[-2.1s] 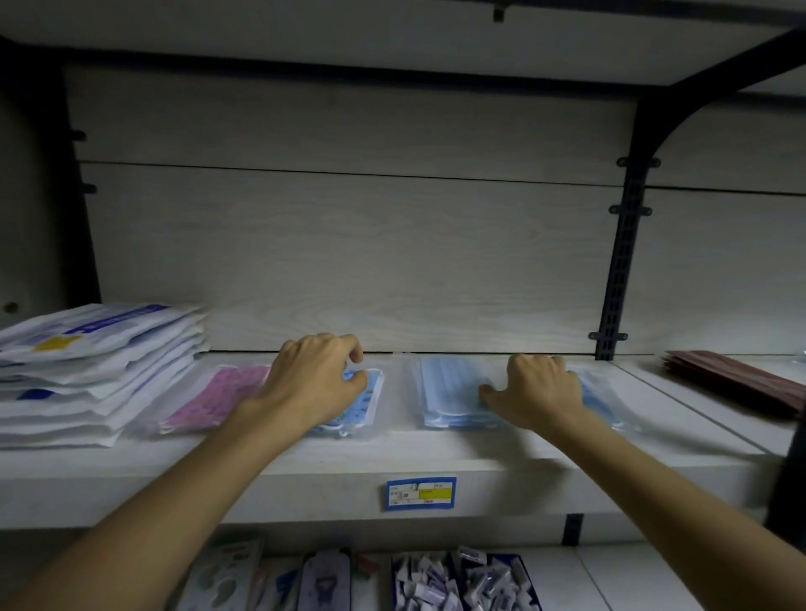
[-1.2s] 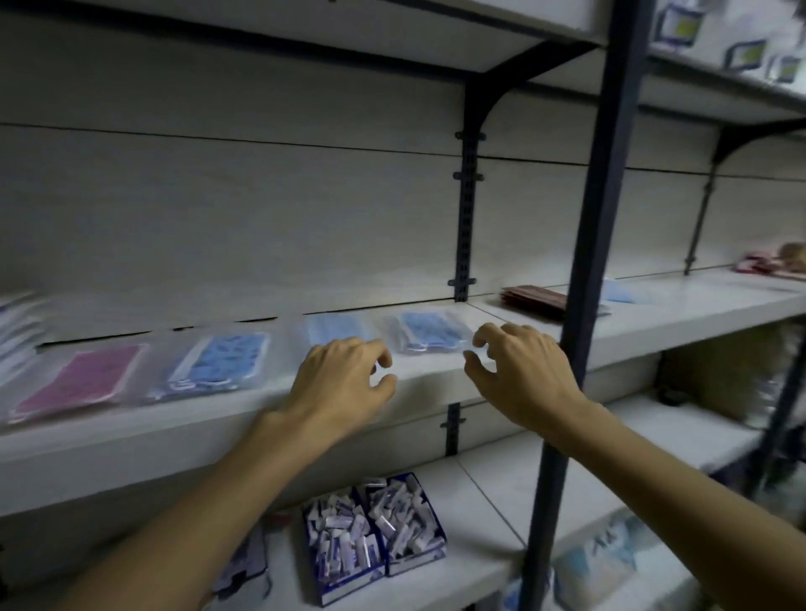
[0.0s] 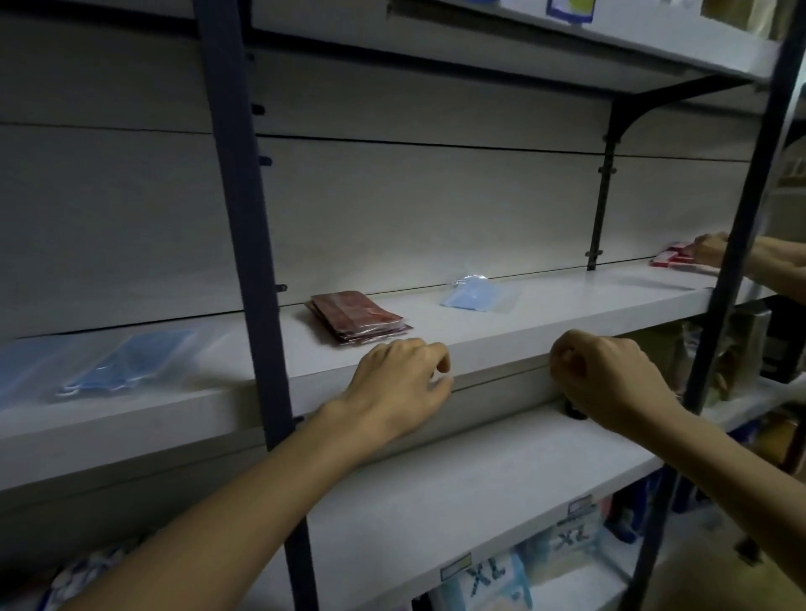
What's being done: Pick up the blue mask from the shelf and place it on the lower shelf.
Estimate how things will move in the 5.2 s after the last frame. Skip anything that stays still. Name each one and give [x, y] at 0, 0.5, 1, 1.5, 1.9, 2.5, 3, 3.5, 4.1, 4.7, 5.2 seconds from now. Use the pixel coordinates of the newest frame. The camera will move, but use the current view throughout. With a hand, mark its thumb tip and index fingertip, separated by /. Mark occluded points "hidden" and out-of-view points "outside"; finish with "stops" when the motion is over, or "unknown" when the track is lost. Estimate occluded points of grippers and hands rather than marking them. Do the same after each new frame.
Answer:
plain blue mask in clear bag: [475, 296] [475, 296] [475, 296] [475, 296] [484, 307] [521, 309] [526, 307] [534, 309] [545, 298] [576, 259] [563, 243]
plain blue mask in clear bag: hidden hidden hidden hidden hidden [515, 284] [515, 284] [506, 281] [514, 278] [547, 250] [616, 246]
left hand: [453, 364]/[450, 357] [509, 296]/[504, 294] [501, 284]/[491, 284] [478, 290]/[464, 294] [476, 294]/[478, 291] [463, 290]/[462, 288] [456, 295]/[448, 299] [449, 293]/[443, 280] [464, 285]/[464, 282] [480, 264]/[486, 265] [511, 271]/[517, 268]
right hand: [550, 356]/[550, 353] [567, 292]/[564, 294] [559, 268]/[554, 269] [510, 266]/[503, 264] [503, 287]/[513, 290] [519, 282]/[509, 272] [519, 282]/[537, 276] [520, 290]/[517, 278] [531, 294]/[534, 288] [563, 243]/[566, 241] [576, 226]/[569, 226]

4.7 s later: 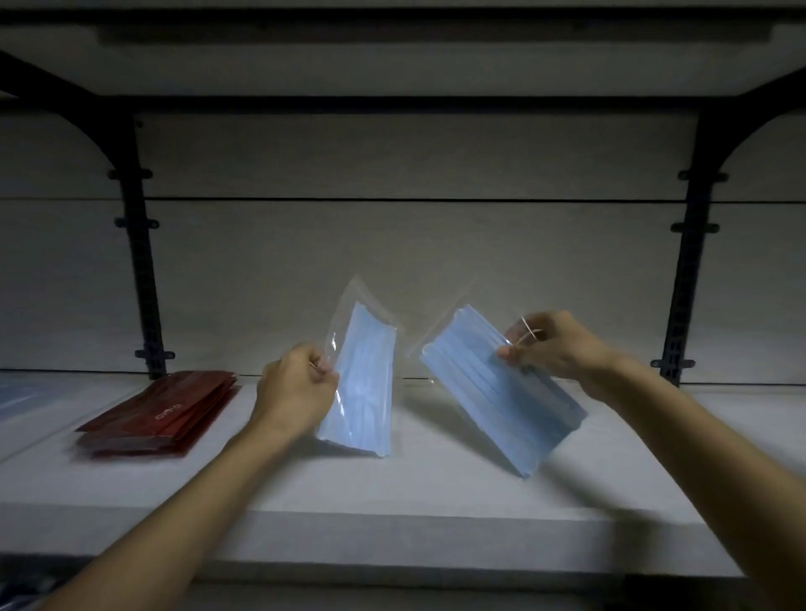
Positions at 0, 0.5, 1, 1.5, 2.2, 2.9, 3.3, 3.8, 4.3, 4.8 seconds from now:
plain blue mask in clear bag: [502, 388] [439, 374] [176, 420] outside outside outside outside outside outside outside
plain blue mask in clear bag: [361, 377] [280, 416] outside outside outside outside outside outside outside outside
left hand: [328, 370]/[325, 376] [232, 412]/[229, 410] outside outside outside outside outside outside outside outside
right hand: [497, 354]/[505, 352] [445, 337]/[449, 334] [225, 365]/[244, 353] outside outside outside outside outside outside outside

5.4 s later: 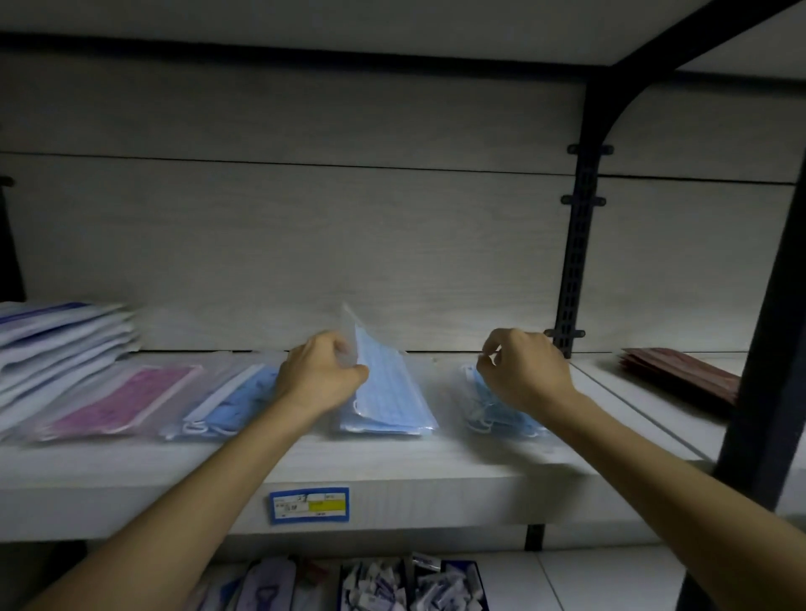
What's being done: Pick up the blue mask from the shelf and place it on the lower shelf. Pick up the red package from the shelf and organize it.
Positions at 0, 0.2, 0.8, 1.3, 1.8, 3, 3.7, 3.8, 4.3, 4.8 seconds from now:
stack of red packages: [684, 379] [684, 379] [684, 379] [684, 379] [684, 379] [684, 379] [694, 372] [692, 353] [720, 303] [728, 325]
left hand: [362, 365]/[344, 345] [356, 365]/[321, 342] [374, 366]/[370, 348] [547, 416]/[540, 397] outside [754, 376]/[740, 371] [767, 370]/[743, 367] [764, 359]/[733, 345] [773, 338]/[756, 314] [771, 348]/[747, 316]
right hand: [485, 352]/[483, 349] [476, 355]/[474, 352] [475, 375]/[476, 366] [638, 431]/[630, 409] outside outside/[788, 375] [746, 369]/[727, 378] [748, 354]/[725, 346] [770, 333]/[761, 313] [803, 322]/[771, 305]

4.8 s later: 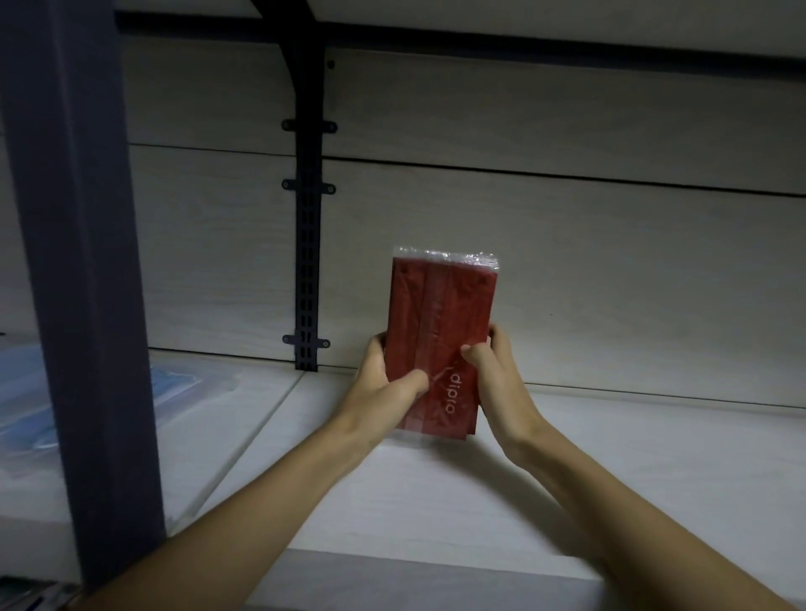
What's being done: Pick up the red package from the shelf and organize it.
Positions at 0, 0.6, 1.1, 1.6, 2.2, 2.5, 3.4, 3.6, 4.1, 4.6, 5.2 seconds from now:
stack of red packages: [438, 345] [444, 348] [404, 336] [428, 389] [441, 393] [442, 392] [430, 429] [426, 434] [421, 443] [424, 447] [425, 450]
left hand: [427, 377]/[418, 334] [429, 370]/[428, 335] [409, 358]/[403, 338] [409, 349]/[348, 308] [423, 405]/[387, 362] [408, 419]/[384, 373] [388, 377]/[383, 367] [387, 377]/[378, 378] [403, 419]/[390, 411] [391, 416]/[384, 407] [388, 416]/[383, 417]
right hand: [462, 347]/[457, 322] [470, 342]/[457, 314] [430, 393]/[434, 364] [490, 395]/[470, 367] [489, 375]/[514, 351] [486, 379]/[514, 348] [452, 468]/[453, 454] [439, 480]/[446, 466] [416, 469]/[450, 465] [455, 441]/[454, 444] [451, 436]/[464, 434]

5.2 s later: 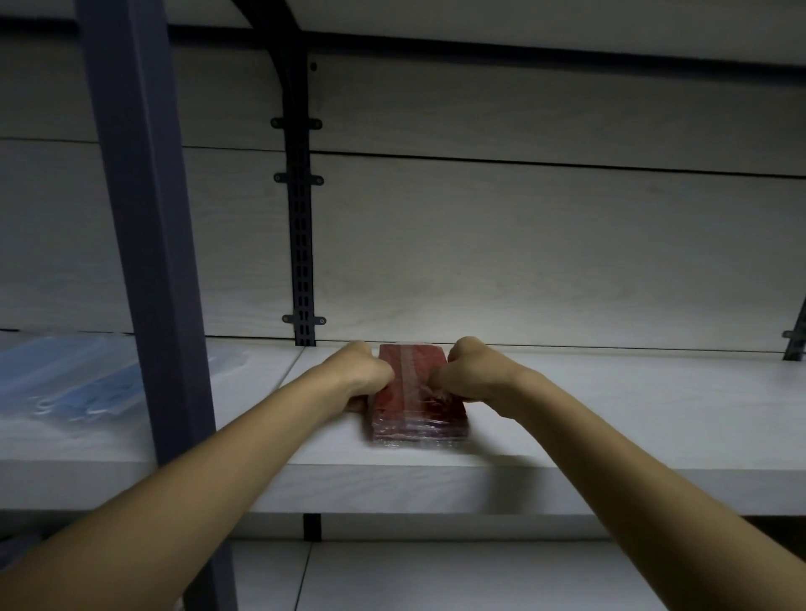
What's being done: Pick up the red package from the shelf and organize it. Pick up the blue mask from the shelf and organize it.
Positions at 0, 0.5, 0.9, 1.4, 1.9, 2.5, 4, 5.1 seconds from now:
stack of bagged patterned blue masks: [106, 393] [106, 393] [106, 393] [106, 393] [106, 393] [106, 393] [177, 307] [136, 295]
left hand: [385, 370]/[381, 372] [378, 361]/[361, 346] [357, 380]/[350, 358] outside/[3, 446] outside [31, 348]/[56, 339] [133, 352]/[136, 317] [111, 324]/[96, 293]
right hand: [437, 382]/[447, 378] [455, 363]/[451, 343] [397, 372]/[398, 353] [50, 439]/[86, 418] [13, 400]/[56, 379] [129, 371]/[152, 368] [203, 327]/[204, 307] [170, 295]/[179, 295]

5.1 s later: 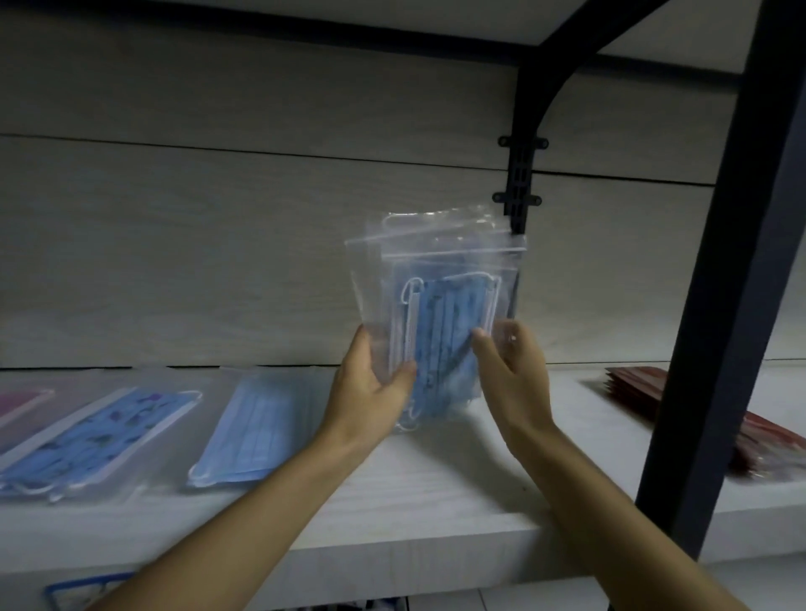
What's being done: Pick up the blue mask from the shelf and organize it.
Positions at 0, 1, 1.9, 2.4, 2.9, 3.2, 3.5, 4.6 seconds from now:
stack of bagged patterned blue masks: [441, 330] [450, 352] [412, 316] [460, 375] [467, 386] [475, 376] [449, 336] [453, 361]
left hand: [413, 363]/[402, 329] [419, 345]/[401, 300] [407, 343]/[382, 316] [405, 381]/[382, 337] [413, 403]/[386, 359] [411, 395]/[391, 359] [397, 329]/[382, 289] [429, 387]/[415, 361]
right hand: [477, 329]/[479, 328] [497, 327]/[502, 286] [453, 358]/[465, 326] [522, 363]/[534, 333] [527, 372]/[546, 348] [536, 376]/[547, 349] [514, 366]/[589, 312] [482, 377]/[494, 361]

